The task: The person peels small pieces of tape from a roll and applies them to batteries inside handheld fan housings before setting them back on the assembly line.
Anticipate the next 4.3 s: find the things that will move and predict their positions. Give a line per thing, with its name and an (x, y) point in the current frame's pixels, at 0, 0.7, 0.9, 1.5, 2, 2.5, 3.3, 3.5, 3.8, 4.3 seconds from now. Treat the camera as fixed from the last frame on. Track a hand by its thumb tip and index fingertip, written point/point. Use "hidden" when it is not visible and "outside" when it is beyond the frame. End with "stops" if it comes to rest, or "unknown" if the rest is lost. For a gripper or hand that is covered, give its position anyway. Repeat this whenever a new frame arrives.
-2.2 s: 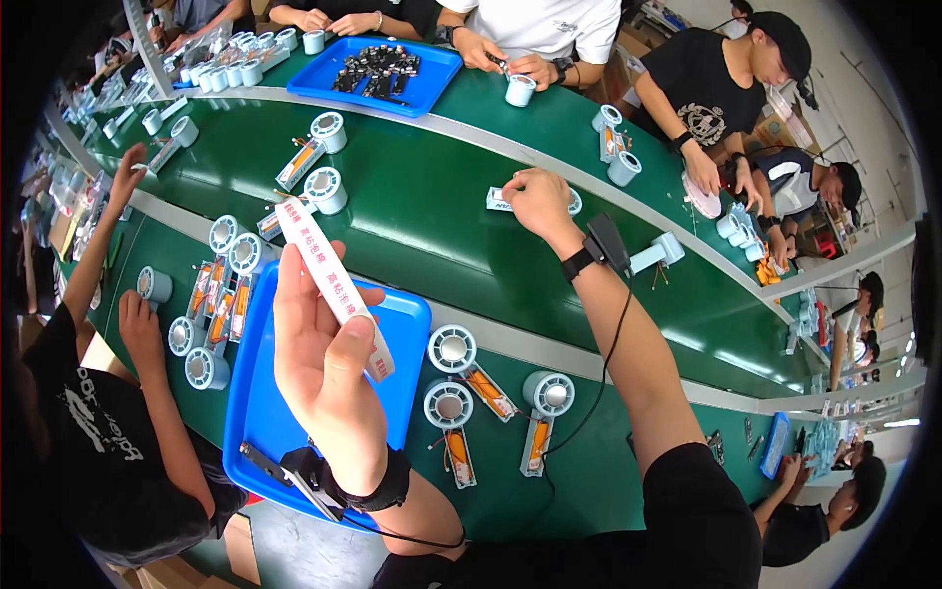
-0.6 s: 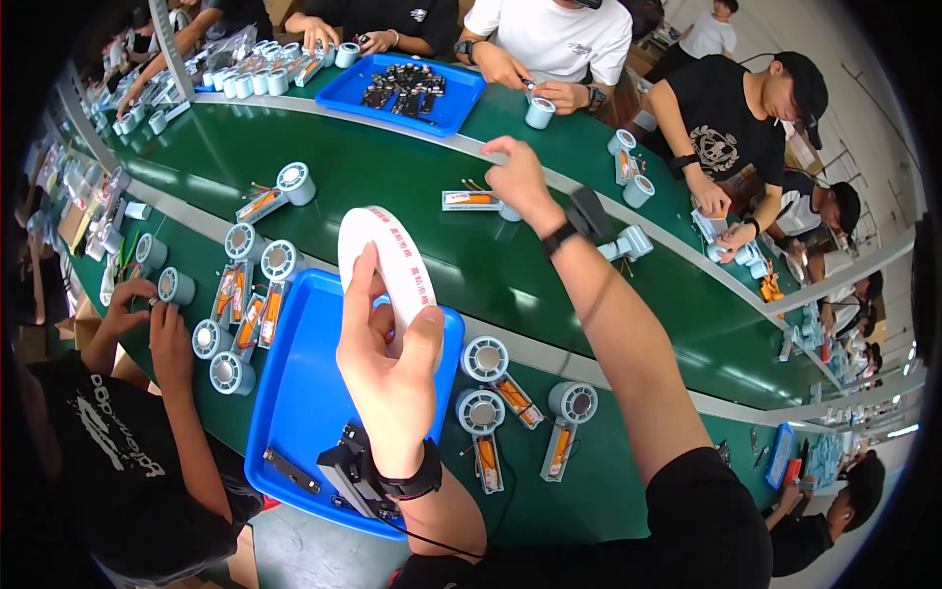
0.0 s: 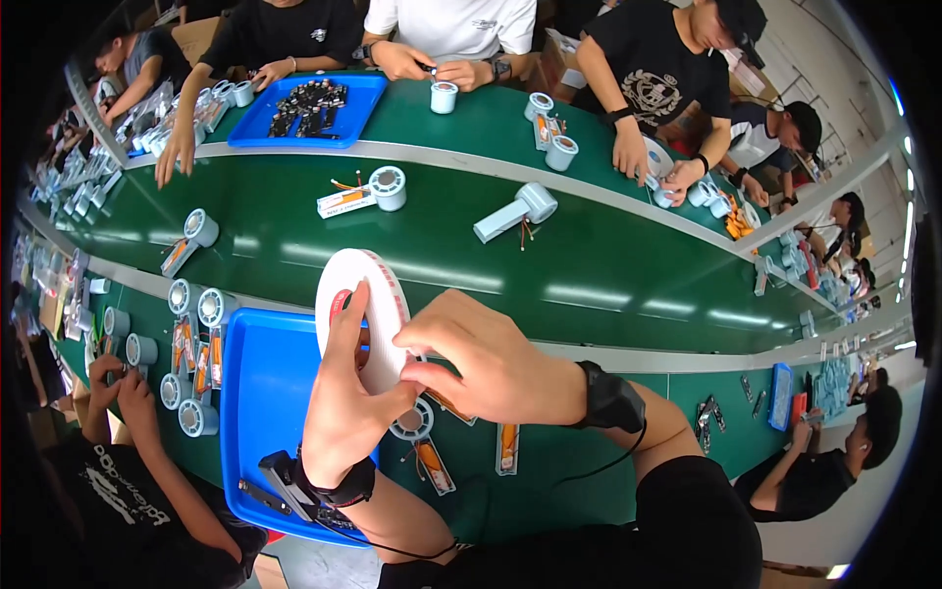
white tape roll with red print: (362, 317) (309, 294) (343, 276) (335, 276) (354, 274) (385, 270) (364, 275) (354, 279) (336, 283) (297, 291)
light blue fan housing: (517, 214) (517, 214) (466, 208) (433, 207) (530, 274) (509, 275) (462, 263) (435, 266) (397, 270) (388, 258)
small white tape piece: hidden (486, 239) (468, 231) (431, 214) (511, 269) hidden hidden hidden hidden hidden
left hand: (413, 380)/(364, 287) (349, 315)/(304, 270) (386, 313)/(333, 256) (379, 313)/(329, 259) (400, 308)/(355, 255) (436, 306)/(392, 251) (416, 306)/(373, 251) (403, 307)/(361, 251) (382, 309)/(342, 253) (338, 314)/(293, 261)
right hand: (419, 374)/(404, 348) (496, 248)/(497, 241) (467, 234)/(465, 228) (441, 219)/(436, 215) (519, 277)/(511, 268) (488, 276)/(492, 265) (450, 249)/(456, 253) (445, 246)/(449, 246) (438, 242)/(437, 236) (408, 237)/(414, 232)

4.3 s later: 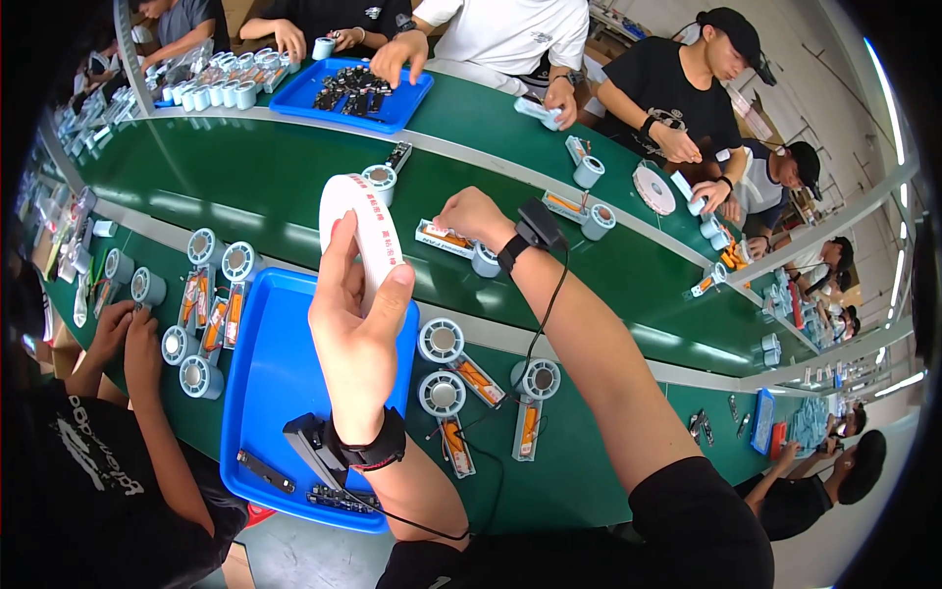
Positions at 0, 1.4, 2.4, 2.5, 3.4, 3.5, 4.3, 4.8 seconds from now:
white tape roll with red print: (362, 246) (595, 303) (489, 264) (489, 250) (499, 248) (498, 248) (441, 241) (423, 233)
small white tape piece: hidden hidden hidden hidden hidden hidden (490, 267) (470, 259)
left hand: (405, 272)/(358, 218) (610, 355)/(605, 287) (526, 295)/(501, 258) (510, 278)/(483, 240) (524, 277)/(488, 226) (527, 278)/(490, 227) (486, 274)/(428, 209) (467, 267)/(416, 209)
right hand: (438, 227)/(442, 224) (634, 351)/(648, 316) (643, 338)/(646, 328) (621, 302)/(622, 285) (534, 271)/(526, 251) (534, 268)/(527, 248) (499, 275)/(521, 253) (501, 255)/(508, 218)

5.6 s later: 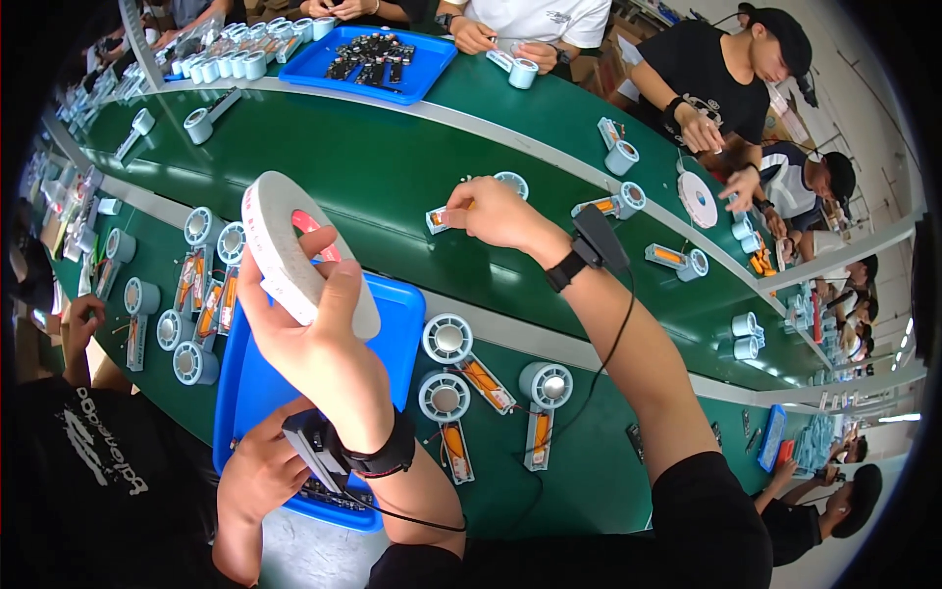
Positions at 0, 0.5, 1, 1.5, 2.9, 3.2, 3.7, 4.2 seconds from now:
white tape roll with red print: (305, 253) (329, 245) (370, 231) (490, 256) (408, 229) (400, 230) (394, 228) (368, 236)
left hand: (347, 260)/(279, 223) (383, 260)/(299, 214) (423, 286)/(343, 192) (526, 336)/(510, 235) (416, 271)/(392, 196) (411, 272)/(389, 196) (397, 271)/(372, 194) (364, 279)/(347, 197)
right hand: (444, 217)/(451, 217) (421, 203)/(431, 199) (453, 212)/(448, 185) (558, 304)/(560, 282) (455, 151)/(453, 150) (445, 145)/(443, 147) (422, 123)/(422, 126) (392, 132)/(389, 128)

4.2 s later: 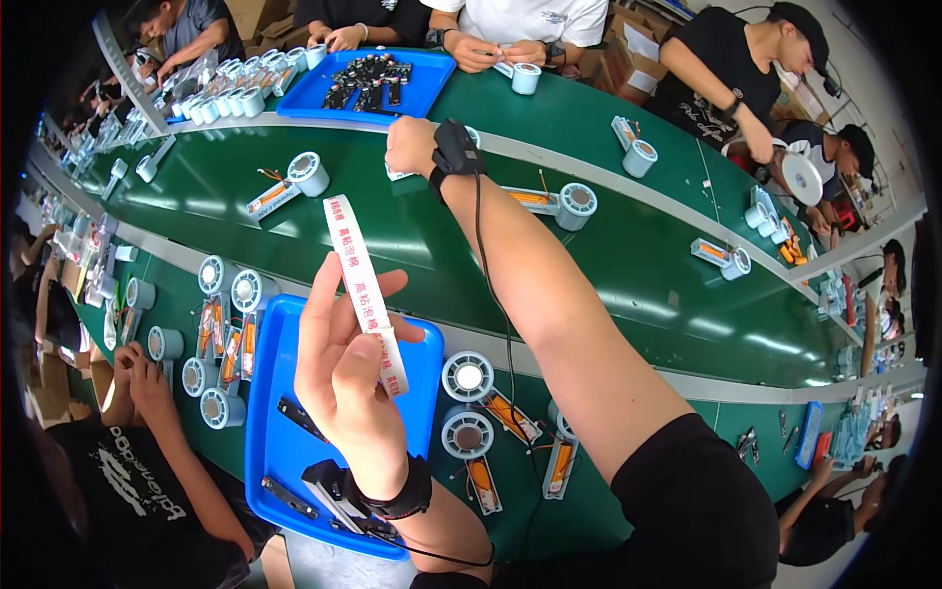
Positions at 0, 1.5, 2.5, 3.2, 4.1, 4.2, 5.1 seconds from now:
white tape roll with red print: (364, 294) (525, 299) (502, 300) (375, 282) (382, 271) (403, 255) (537, 294)
left hand: (362, 341)/(339, 253) (574, 365)/(543, 282) (536, 348)/(517, 292) (387, 309)/(364, 251) (429, 308)/(394, 252) (427, 301)/(389, 240) (564, 358)/(549, 269)
right hand: (396, 158)/(393, 154) (575, 355)/(581, 320) (581, 355)/(577, 346) (471, 184)/(474, 187) (448, 170)/(469, 160) (456, 166)/(470, 159) (669, 280)/(669, 242)

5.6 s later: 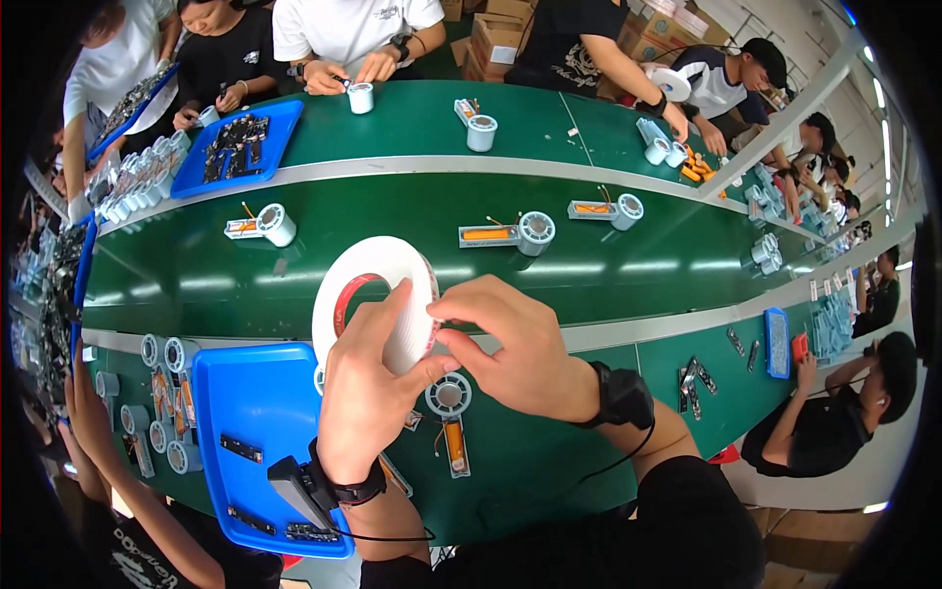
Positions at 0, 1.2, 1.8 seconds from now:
white tape roll with red print: (375, 306) (366, 305) (245, 309)
left hand: (450, 364)/(409, 281) (417, 350)/(396, 290) (252, 318)/(225, 284)
right hand: (450, 333)/(440, 313) (437, 337)/(424, 330) (379, 225)/(383, 220)

